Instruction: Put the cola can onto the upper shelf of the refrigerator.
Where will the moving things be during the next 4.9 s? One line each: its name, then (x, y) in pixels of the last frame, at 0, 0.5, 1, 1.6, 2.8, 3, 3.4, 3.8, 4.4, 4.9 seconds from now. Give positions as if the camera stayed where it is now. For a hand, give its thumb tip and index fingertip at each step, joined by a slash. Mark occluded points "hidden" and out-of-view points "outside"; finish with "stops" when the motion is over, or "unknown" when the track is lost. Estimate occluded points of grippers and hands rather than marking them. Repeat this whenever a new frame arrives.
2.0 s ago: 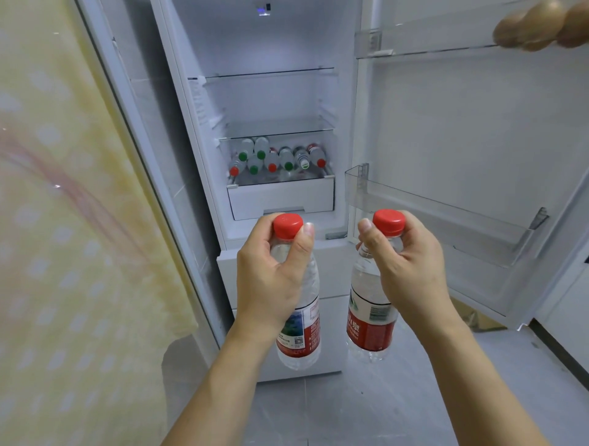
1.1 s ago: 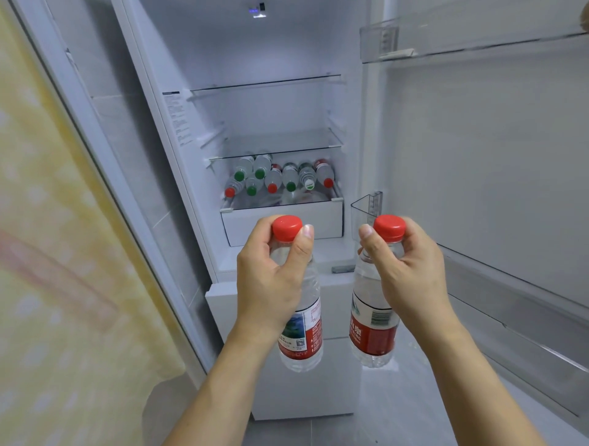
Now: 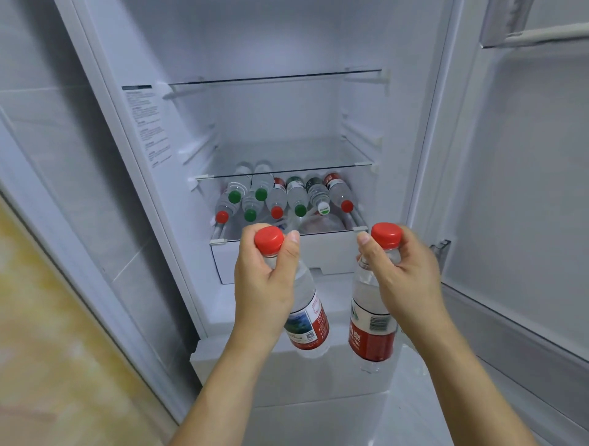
red-capped water bottle: (298, 298) (310, 252) (288, 207) (293, 175) (283, 170) stops
red-capped water bottle: (375, 303) (366, 252) (332, 208) (327, 182) (329, 183) (327, 183) (323, 186) (309, 186) (304, 172) (303, 170)
left hand: (293, 233)/(282, 240) (298, 203)/(289, 206) (285, 172)/(277, 173) (308, 175)/(299, 168) (326, 216)/(333, 184) (323, 212)/(329, 180) (312, 197)/(325, 176) (303, 190)/(312, 171) (291, 184)/(302, 167) (292, 184)/(298, 168)
right hand: (364, 232)/(367, 235) (359, 194)/(362, 203) (340, 164)/(344, 170) (347, 157)/(349, 164) (346, 159)/(350, 158) (333, 166)/(339, 167) (328, 186)/(338, 179) (305, 201)/(322, 192) (309, 187)/(318, 178) (308, 190)/(320, 180)

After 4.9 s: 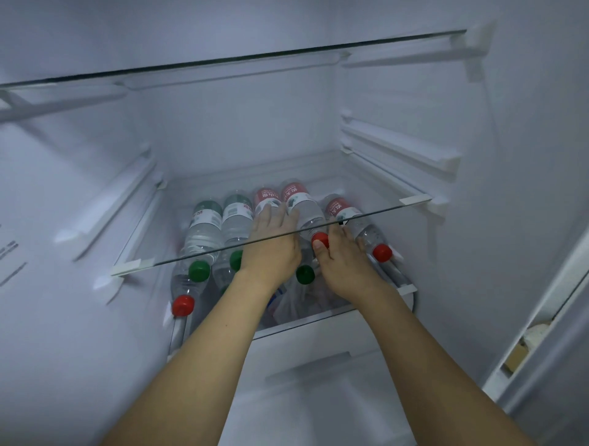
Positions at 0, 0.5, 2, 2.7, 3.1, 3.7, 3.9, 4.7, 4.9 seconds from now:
left hand: (291, 233)/(294, 205) (287, 271)/(275, 234) unknown
right hand: (317, 240)/(330, 218) (317, 277)/(337, 239) outside unknown

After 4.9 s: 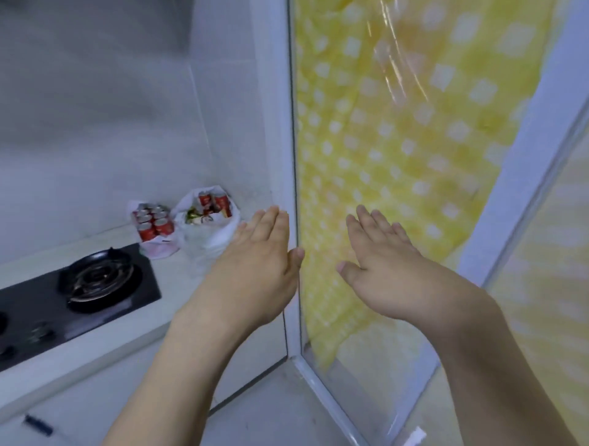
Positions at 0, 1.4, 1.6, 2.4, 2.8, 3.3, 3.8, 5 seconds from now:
red cola can: (146, 232) (146, 232) (146, 232) (146, 232) (146, 232) (145, 231) (148, 238) (78, 189)
red cola can: (164, 227) (164, 227) (164, 227) (164, 227) (164, 227) (161, 227) (165, 233) (120, 176)
left hand: (298, 240)/(282, 198) (146, 203)/(127, 183) (143, 201)/(126, 183) (115, 194)/(103, 183) (124, 203)/(120, 197) (141, 222)/(138, 220) (152, 229)/(144, 226) (77, 168)/(58, 164)
right hand: (337, 252)/(347, 207) (174, 206)/(172, 181) (171, 201)/(167, 179) (148, 197)/(150, 184) (153, 205)/(156, 197) (157, 221)/(162, 218) (154, 231)/(164, 225) (101, 157)/(109, 156)

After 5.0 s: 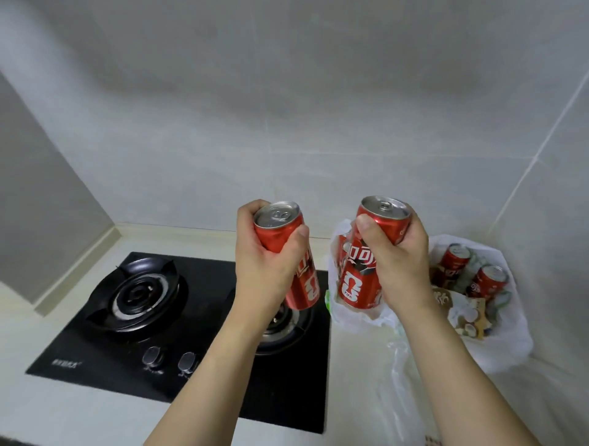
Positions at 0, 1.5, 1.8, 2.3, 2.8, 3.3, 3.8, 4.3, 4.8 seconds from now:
red cola can: (289, 253) outside hidden hidden hidden hidden hidden hidden hidden
red cola can: (371, 253) outside hidden hidden hidden hidden hidden hidden hidden
left hand: (304, 227)/(277, 206) outside unknown
right hand: (359, 219)/(370, 205) outside unknown

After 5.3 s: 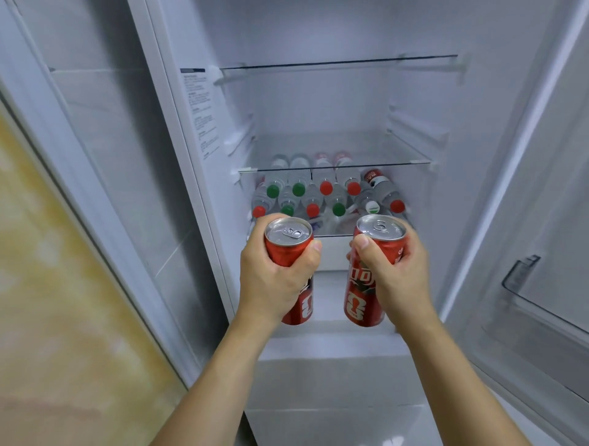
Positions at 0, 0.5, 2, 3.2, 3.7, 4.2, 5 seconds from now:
red cola can: (292, 268) (282, 194) (270, 117) stops
red cola can: (371, 270) (341, 187) (315, 111) (291, 109) stops
left hand: (318, 242)/(295, 221) (302, 163)/(283, 152) (284, 87)/(262, 89) (272, 105)/(251, 89) (270, 105)/(251, 90) (279, 107)/(260, 94) (289, 148)/(273, 121)
right hand: (356, 238)/(368, 219) (329, 157)/(337, 149) (305, 84)/(316, 89) (290, 97)/(297, 91) (288, 99)/(299, 89) (300, 110)/(313, 100) (323, 155)/(332, 129)

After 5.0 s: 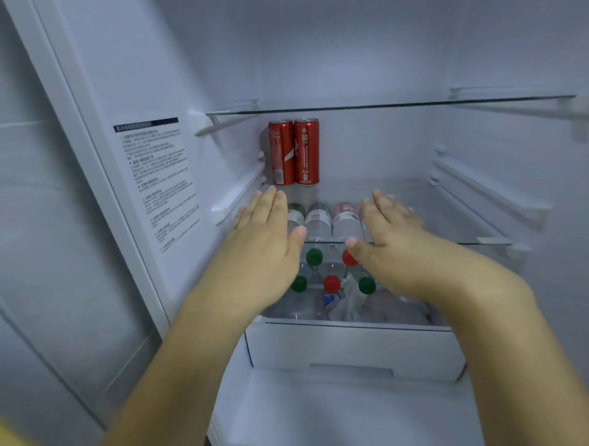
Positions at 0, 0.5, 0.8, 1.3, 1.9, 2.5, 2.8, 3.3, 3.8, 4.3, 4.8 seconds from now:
left hand: (298, 222)/(278, 181) (284, 271)/(263, 223) (237, 323)/(211, 250) outside unknown
right hand: (347, 233)/(362, 191) (326, 278)/(337, 228) (283, 319)/(289, 256) outside/(138, 331) outside unknown

